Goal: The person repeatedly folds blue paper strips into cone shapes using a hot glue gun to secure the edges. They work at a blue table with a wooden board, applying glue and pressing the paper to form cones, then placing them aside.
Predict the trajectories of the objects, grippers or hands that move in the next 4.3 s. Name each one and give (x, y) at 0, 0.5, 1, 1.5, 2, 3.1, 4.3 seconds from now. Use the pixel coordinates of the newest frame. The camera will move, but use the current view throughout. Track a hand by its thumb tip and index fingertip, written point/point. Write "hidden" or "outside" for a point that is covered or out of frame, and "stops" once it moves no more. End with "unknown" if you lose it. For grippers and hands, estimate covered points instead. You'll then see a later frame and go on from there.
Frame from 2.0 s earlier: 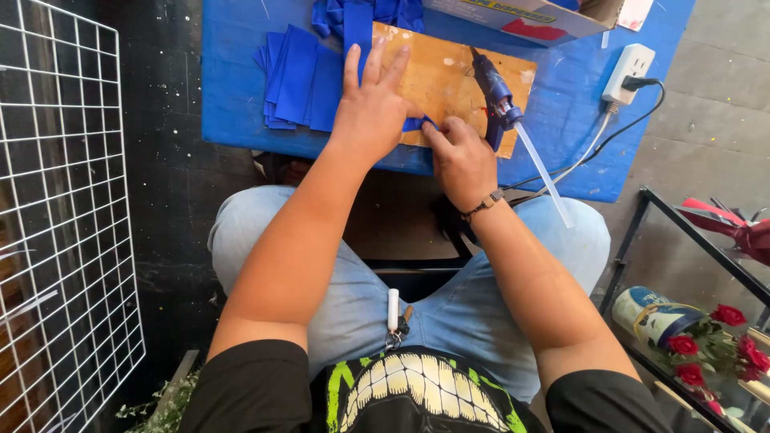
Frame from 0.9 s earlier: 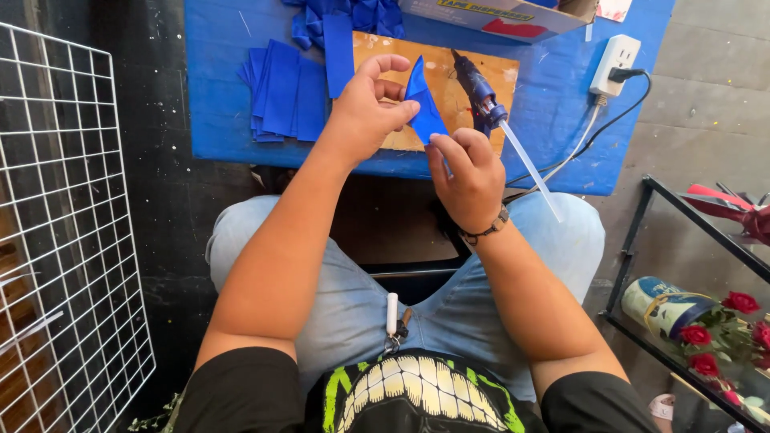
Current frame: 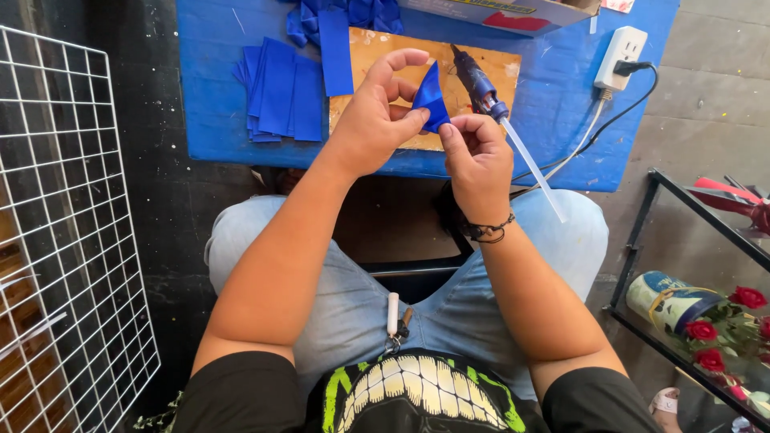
blue ribbon strip: (431, 100) (436, 100) (429, 96) (430, 91) (423, 87) (436, 93) (447, 111)
left hand: (426, 113)/(427, 60) (438, 128)/(434, 65) (430, 118)/(428, 59) (434, 118)/(419, 55) (430, 109)/(413, 51) (431, 113)/(419, 59) (438, 132)/(435, 68)
right hand: (445, 126)/(448, 131) (449, 124)/(453, 132) (440, 127)/(441, 128) (439, 130)/(442, 133) (452, 124)/(439, 119) (447, 124)/(449, 126) (476, 109)/(470, 91)

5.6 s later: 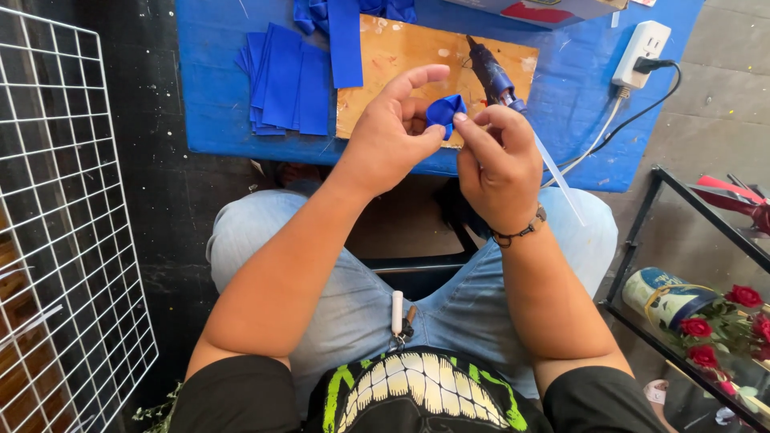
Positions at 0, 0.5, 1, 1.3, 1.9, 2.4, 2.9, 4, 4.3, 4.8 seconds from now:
blue ribbon strip: (445, 113) (455, 121) (456, 117) (465, 116) (467, 117) (469, 129) (465, 126) (472, 114) (467, 122) (469, 127)
left hand: (445, 128)/(448, 73) (453, 146)/(452, 81) (447, 137)/(450, 85) (456, 132)/(452, 84) (457, 128)/(447, 82) (459, 133)/(463, 87) (458, 129)/(454, 83) (457, 133)/(453, 84) (457, 138)/(460, 85) (456, 115)/(457, 124)
right hand: (477, 134)/(458, 117) (474, 125)/(473, 132) (468, 132)/(465, 127) (471, 123)/(470, 140) (476, 123)/(477, 135) (487, 115)/(484, 130) (481, 119)/(472, 132) (475, 125)/(474, 135) (486, 117)/(481, 122) (503, 115)/(474, 101)

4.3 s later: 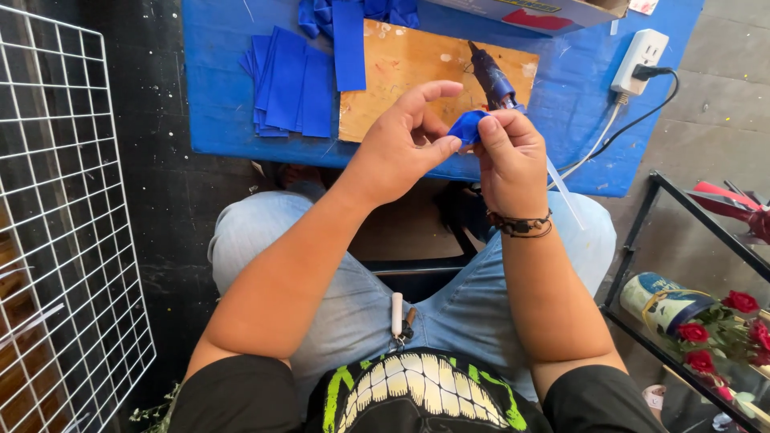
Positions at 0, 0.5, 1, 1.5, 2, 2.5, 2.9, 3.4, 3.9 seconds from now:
blue ribbon strip: (468, 126) (470, 131) (433, 119) outside hidden hidden hidden hidden hidden
blue ribbon strip: (349, 46) (349, 46) (349, 46) (355, 44) (387, 63) (401, 87) (401, 94) (400, 99) (400, 100)
dark blue hot glue gun: (493, 81) (493, 81) (493, 81) (493, 81) (493, 81) (503, 116) (492, 123) (446, 111) (448, 111)
left hand: (459, 142)/(461, 89) (458, 119)/(459, 128) (372, 88)/(351, 49) (375, 84)/(365, 80) (393, 105)/(394, 90) (399, 119)/(402, 111) (407, 115)/(393, 64) (403, 120)/(397, 65) (402, 112)/(400, 66)
right hand: (487, 121)/(482, 126) (504, 120)/(474, 106) (452, 112)/(448, 112) outside (440, 198)/(440, 198) (466, 134)/(501, 116) (475, 118)/(478, 125) (442, 116)/(457, 122) (442, 114)/(459, 123)

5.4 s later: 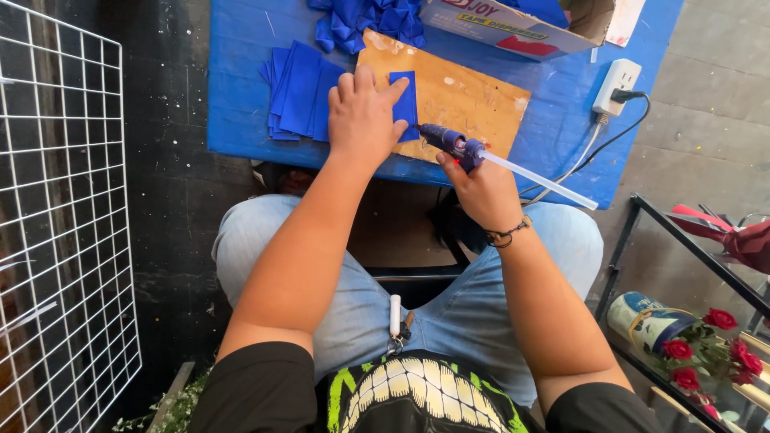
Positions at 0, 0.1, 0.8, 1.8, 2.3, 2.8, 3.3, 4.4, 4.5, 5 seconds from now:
blue ribbon strip: (405, 106) (405, 106) (406, 107) (405, 109) (408, 110) (397, 143) (411, 125) stops
dark blue hot glue gun: (451, 142) (458, 136) (451, 112) (505, 121) (496, 113) stops
left hand: (403, 123)/(402, 79) (403, 123)/(402, 79) (403, 124)/(402, 81) (392, 99)/(399, 79) (391, 90)/(393, 85) (410, 123)/(417, 119) (414, 101)/(420, 101) (390, 108)/(410, 110) stops
right hand: (444, 158)/(458, 151) (449, 151)/(459, 150) (440, 126)/(452, 126) (496, 144)/(490, 141) (480, 158)/(527, 119) (457, 187)/(454, 181) (431, 119)/(428, 120) (421, 136)/(417, 130) (421, 134)/(419, 132) (429, 143)/(417, 127)

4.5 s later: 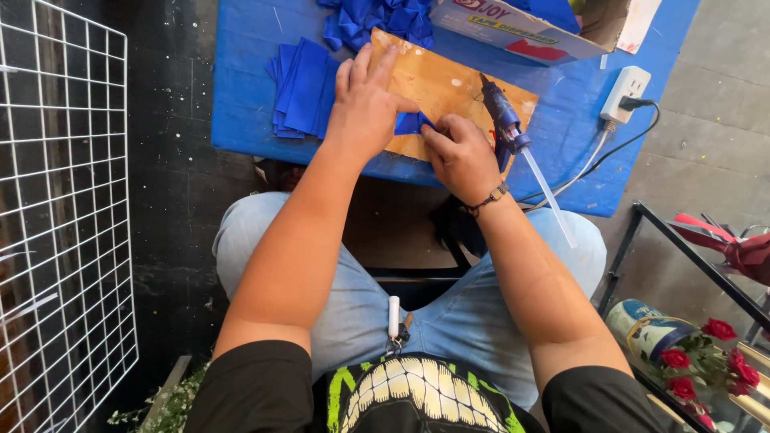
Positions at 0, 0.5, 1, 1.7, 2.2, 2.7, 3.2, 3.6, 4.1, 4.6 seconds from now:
blue ribbon strip: (410, 123) (413, 122) (424, 123) (446, 108) (447, 109) (452, 103) (453, 105) (458, 107) (460, 100) (452, 103)
left hand: (397, 105)/(417, 109) (399, 104)/(418, 107) (415, 101)/(425, 93) (439, 107)/(435, 73) (443, 109)/(440, 73) (451, 114)/(450, 73) (451, 116)/(456, 75) (461, 131)/(466, 70) (461, 125)/(452, 56) (452, 124)/(446, 51)
right hand: (428, 133)/(426, 130) (436, 143)/(424, 126) (456, 151)/(450, 135) (445, 150)/(455, 139) (458, 142)/(459, 136) (467, 129)/(477, 118) (467, 128)/(467, 136) (469, 133)/(470, 142) (471, 133)/(467, 142) (469, 138)/(467, 131)

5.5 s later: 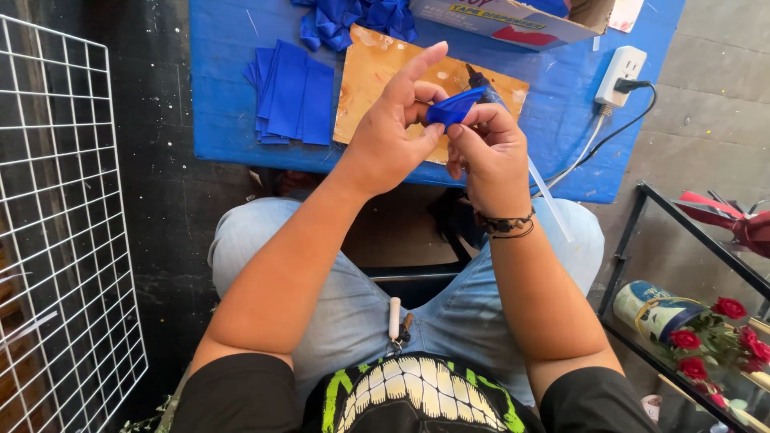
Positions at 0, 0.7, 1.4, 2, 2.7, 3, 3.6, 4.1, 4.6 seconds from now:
blue ribbon strip: (454, 108) (450, 118) (440, 116) (434, 112) (443, 124) (447, 120) (453, 120) (450, 126) (448, 134)
left hand: (443, 128)/(443, 50) (437, 136)/(444, 65) (443, 132)/(440, 77) (440, 128)/(435, 71) (439, 141)/(441, 80) (439, 137)/(435, 82) (444, 138)/(439, 85) (443, 146)/(436, 87) (439, 133)/(439, 83)
right hand: (453, 127)/(459, 128) (477, 102)/(476, 101) (468, 117)/(468, 115) (458, 128)/(451, 117) (460, 132)/(459, 136) (462, 127)/(455, 135) (464, 124)/(459, 135) (466, 121)/(461, 124) (470, 125)/(467, 132)

